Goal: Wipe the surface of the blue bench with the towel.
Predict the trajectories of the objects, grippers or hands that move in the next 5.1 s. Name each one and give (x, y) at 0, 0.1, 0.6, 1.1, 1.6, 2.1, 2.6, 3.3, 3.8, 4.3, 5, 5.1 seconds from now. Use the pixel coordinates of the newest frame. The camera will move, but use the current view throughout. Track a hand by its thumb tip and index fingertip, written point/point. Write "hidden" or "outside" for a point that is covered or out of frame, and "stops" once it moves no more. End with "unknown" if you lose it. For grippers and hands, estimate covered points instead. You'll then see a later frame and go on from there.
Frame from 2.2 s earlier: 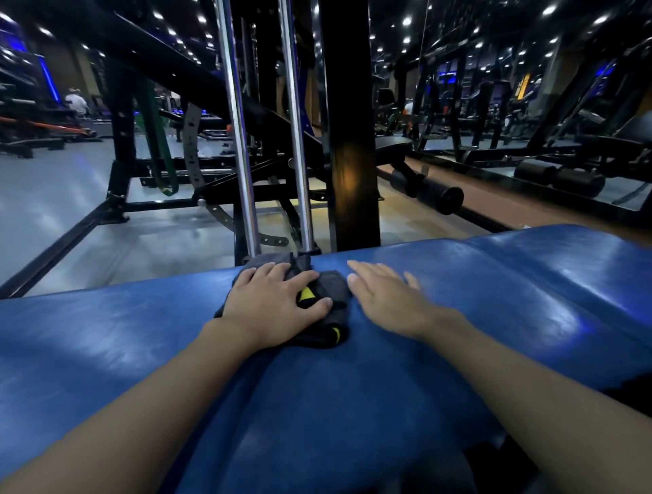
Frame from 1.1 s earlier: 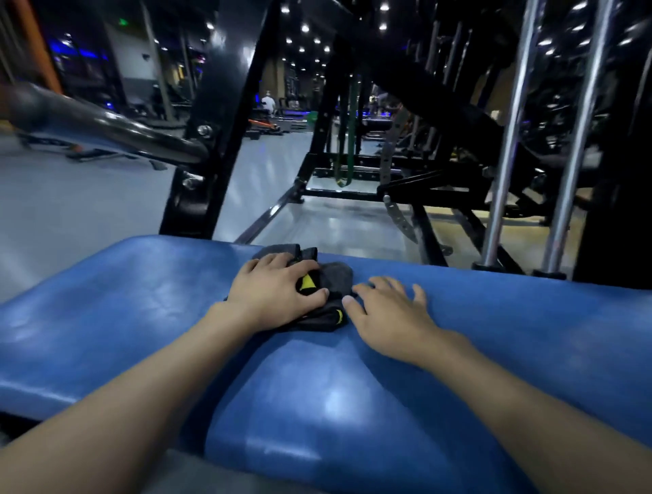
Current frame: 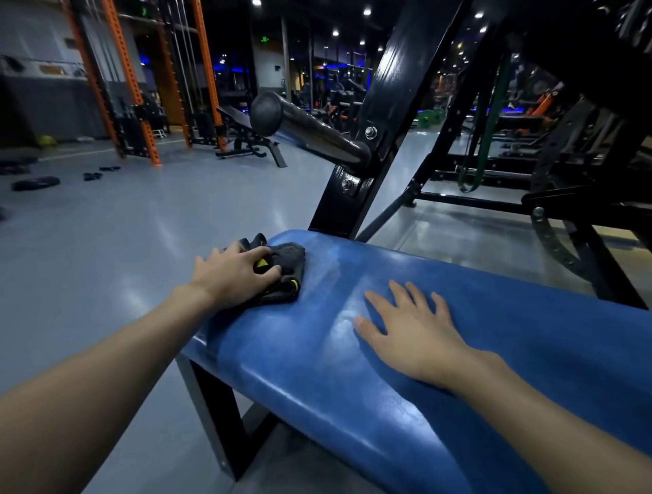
dark gray towel with yellow trim: (259, 272) (260, 274) (355, 315) (357, 316) (399, 330) (535, 373) outside hidden hidden hidden hidden hidden
left hand: (281, 266)/(273, 250) (283, 269)/(277, 252) (395, 317)/(389, 286) (286, 314)/(293, 294) (318, 344)/(320, 309) (443, 404)/(418, 341) outside unknown
right hand: (356, 314)/(363, 291) (375, 319)/(378, 292) (434, 301)/(431, 285) (292, 310)/(312, 276) (326, 326)/(349, 291) (462, 354)/(461, 312) outside unknown

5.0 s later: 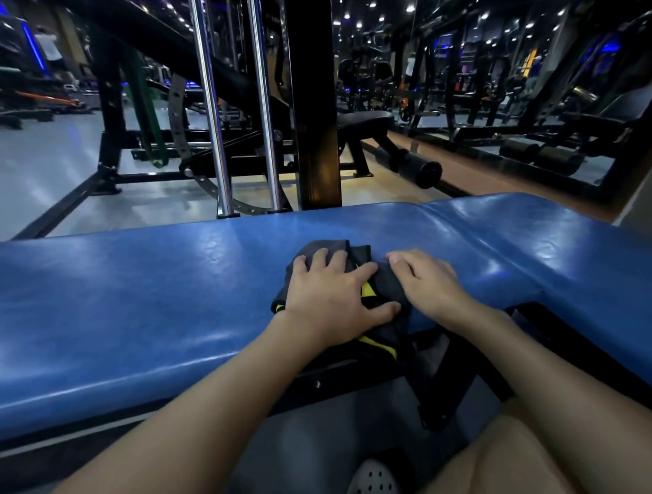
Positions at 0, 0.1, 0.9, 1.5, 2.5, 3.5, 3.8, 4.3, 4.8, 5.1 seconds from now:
dark gray towel with yellow trim: (344, 299) (330, 301) (67, 340) outside outside outside outside outside (77, 371) (174, 351)
left hand: (394, 304)/(373, 262) (379, 303)/(360, 263) (109, 325)/(116, 283) outside outside outside outside outside (92, 419)/(110, 334) (183, 397)/(197, 318)
right hand: (395, 256)/(387, 266) (381, 256)/(377, 275) (147, 316)/(177, 289) outside outside outside (42, 305)/(66, 276) (123, 294)/(140, 268) (233, 270)/(244, 251) (271, 258)/(277, 247)

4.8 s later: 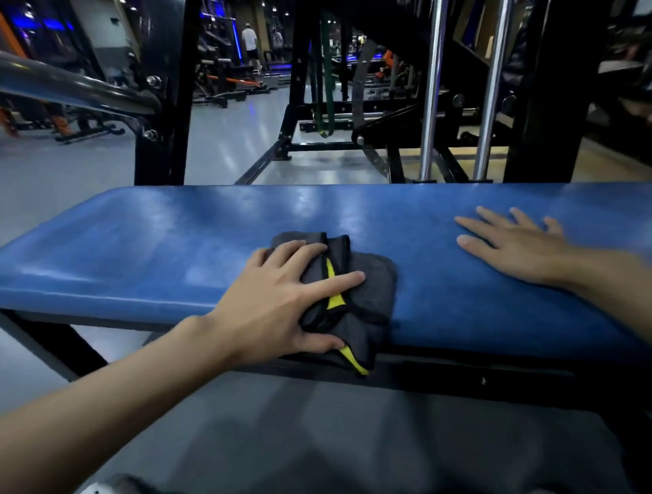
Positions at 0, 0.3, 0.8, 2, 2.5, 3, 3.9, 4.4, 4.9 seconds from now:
dark gray towel with yellow trim: (334, 296) (414, 302) (451, 305) outside outside outside outside outside outside
left hand: (345, 341)/(357, 272) (421, 349)/(435, 277) (466, 354)/(476, 280) outside outside outside outside outside/(646, 213) outside/(645, 213)
right hand: (462, 235)/(458, 218) (512, 229)/(500, 219) (605, 231)/(595, 216) outside outside outside outside outside outside

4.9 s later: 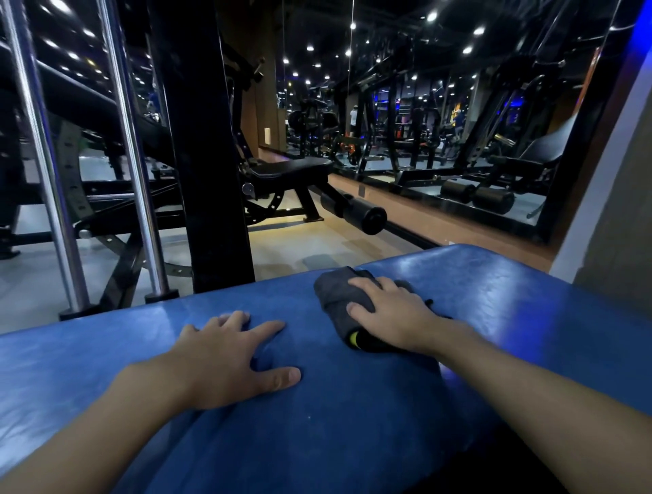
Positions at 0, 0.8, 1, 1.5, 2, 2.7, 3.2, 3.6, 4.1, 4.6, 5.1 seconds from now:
dark gray towel with yellow trim: (368, 309) (403, 356) (389, 329) (341, 284) (299, 289) (295, 289) (230, 307) (176, 317) (112, 333) (136, 328) (24, 355)
left hand: (298, 376)/(285, 317) (299, 372)/(286, 321) (272, 338)/(263, 303) (250, 328)/(245, 298) (191, 334)/(186, 301) (121, 357)/(136, 316) (25, 380)/(72, 328) outside outside outside outside
right hand: (349, 305)/(349, 280) (385, 353)/(380, 313) (368, 321)/(364, 293) (304, 265)/(317, 266) (250, 269)/(261, 273) (245, 272)/(259, 278) (171, 287)/(196, 281) (113, 296)/(140, 293) (9, 322)/(57, 315) (60, 309)/(97, 314) outside

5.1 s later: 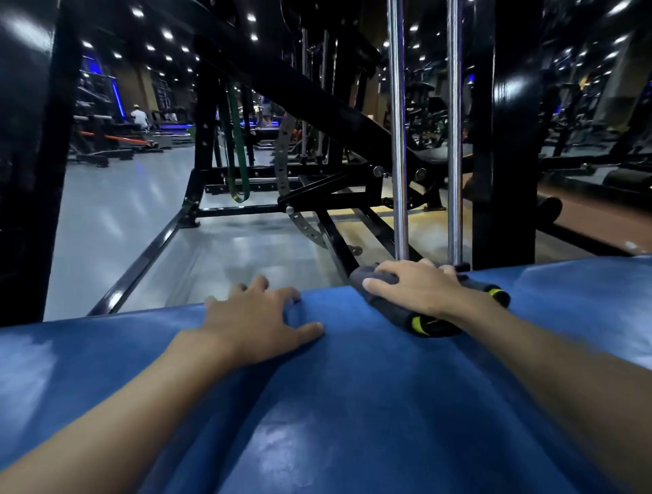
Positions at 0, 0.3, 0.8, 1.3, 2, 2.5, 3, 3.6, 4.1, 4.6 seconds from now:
dark gray towel with yellow trim: (425, 299) (403, 300) (363, 302) (244, 315) (18, 339) outside outside outside outside outside
left hand: (325, 324)/(303, 297) (280, 335)/(260, 301) (151, 370)/(151, 328) outside outside outside unknown
right hand: (366, 278)/(378, 283) (334, 279)/(353, 287) (299, 278)/(318, 286) (175, 299)/(217, 287) outside outside outside outside outside outside

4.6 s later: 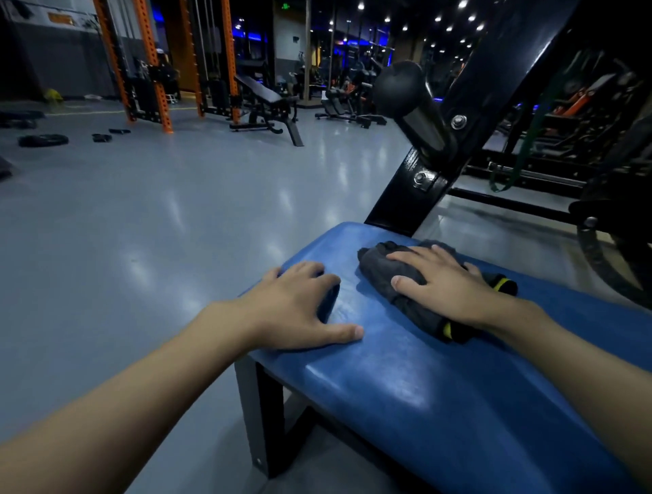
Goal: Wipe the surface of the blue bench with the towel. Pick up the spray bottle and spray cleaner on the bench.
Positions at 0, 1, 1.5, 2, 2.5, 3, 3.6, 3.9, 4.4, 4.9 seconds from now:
dark gray towel with yellow trim: (433, 289) outside outside hidden hidden hidden hidden hidden hidden hidden
left hand: (364, 331)/(341, 288) (561, 430)/(544, 363) outside unknown
right hand: (391, 274)/(387, 250) (637, 487)/(632, 401) outside unknown

